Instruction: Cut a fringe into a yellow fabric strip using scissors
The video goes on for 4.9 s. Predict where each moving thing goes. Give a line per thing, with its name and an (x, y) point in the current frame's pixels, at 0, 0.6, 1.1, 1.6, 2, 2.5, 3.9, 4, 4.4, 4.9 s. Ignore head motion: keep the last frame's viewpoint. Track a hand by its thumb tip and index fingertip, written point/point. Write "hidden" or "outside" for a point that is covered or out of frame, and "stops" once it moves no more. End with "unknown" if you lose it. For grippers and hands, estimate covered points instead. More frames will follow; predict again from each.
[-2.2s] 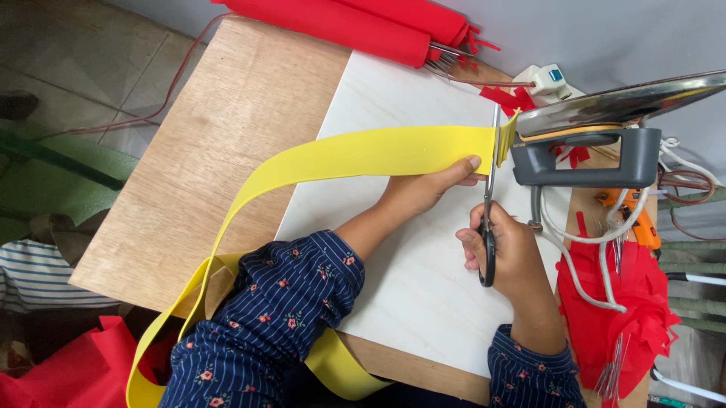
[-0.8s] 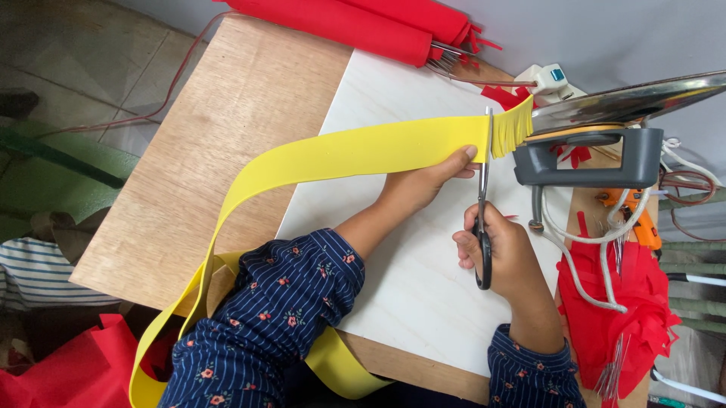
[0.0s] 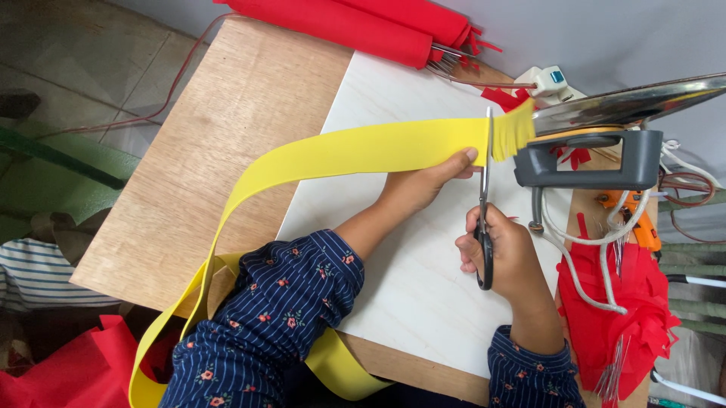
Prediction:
left hand: (482, 154)/(472, 147) (493, 163)/(483, 154) (490, 166)/(480, 156) (476, 152)/(470, 151) (478, 153)/(472, 150) (479, 150)/(473, 145) (491, 156)/(478, 148) (489, 157)/(476, 147) stops

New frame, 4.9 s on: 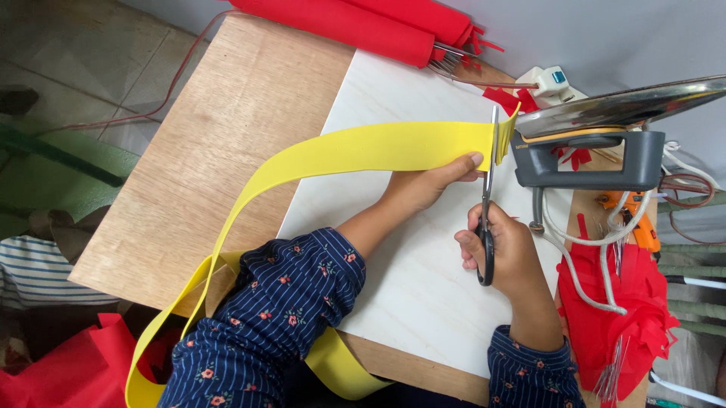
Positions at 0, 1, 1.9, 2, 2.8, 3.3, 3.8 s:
long yellow fabric strip: (286, 165) (288, 168) (295, 177) stops
left hand: (487, 159)/(476, 147) (496, 165)/(482, 151) (498, 185)/(482, 166) stops
right hand: (455, 231)/(468, 232) (459, 229)/(470, 231) (467, 228)/(477, 229) (467, 227)/(477, 230) stops

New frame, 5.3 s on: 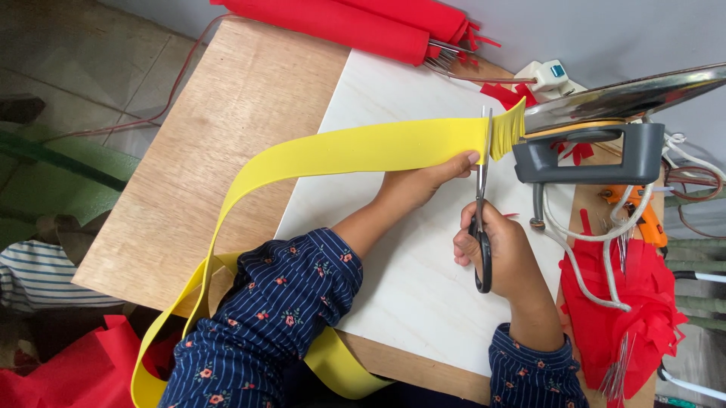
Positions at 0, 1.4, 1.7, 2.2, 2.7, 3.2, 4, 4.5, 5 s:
left hand: (479, 158)/(470, 148) (487, 152)/(479, 143) (481, 145)/(473, 143) (473, 138)/(464, 136) (474, 137)/(465, 136) (487, 158)/(473, 153) (495, 163)/(484, 154) stops
right hand: (447, 234)/(459, 230) (448, 229)/(462, 229) (449, 228)/(461, 229) (447, 229)/(460, 230) (448, 228)/(460, 230) (458, 231)/(469, 229) (459, 223)/(471, 225) stops

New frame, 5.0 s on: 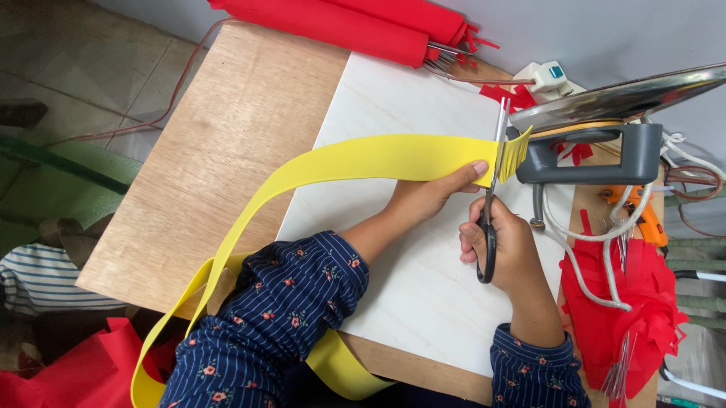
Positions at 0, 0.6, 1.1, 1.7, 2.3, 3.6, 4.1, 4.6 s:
long yellow fabric strip: (287, 176) (291, 177) (291, 180) (275, 167) (270, 159) (276, 169) stops
black-handled scissors: (490, 195) (494, 195) (495, 194) (486, 200) (479, 205) stops
left hand: (491, 165)/(483, 156) (492, 166)/(481, 161) (494, 178)/(486, 169) (474, 139)/(471, 137) (479, 142)/(471, 133) (489, 171)/(470, 142) (488, 166)/(471, 142) (488, 170)/(474, 153)
right hand: (458, 222)/(469, 225) (463, 225)/(473, 226) (463, 220)/(472, 222) (461, 236)/(466, 222) (450, 240)/(464, 226) stops

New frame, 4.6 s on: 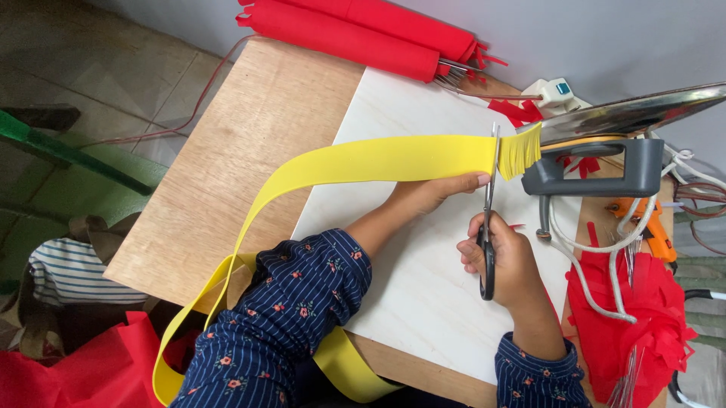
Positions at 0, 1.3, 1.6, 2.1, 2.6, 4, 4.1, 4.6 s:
left hand: (494, 180)/(481, 164) (499, 175)/(488, 161) (499, 176)/(489, 162) (498, 177)/(488, 161) (498, 177)/(487, 162) (486, 156)/(472, 153) stops

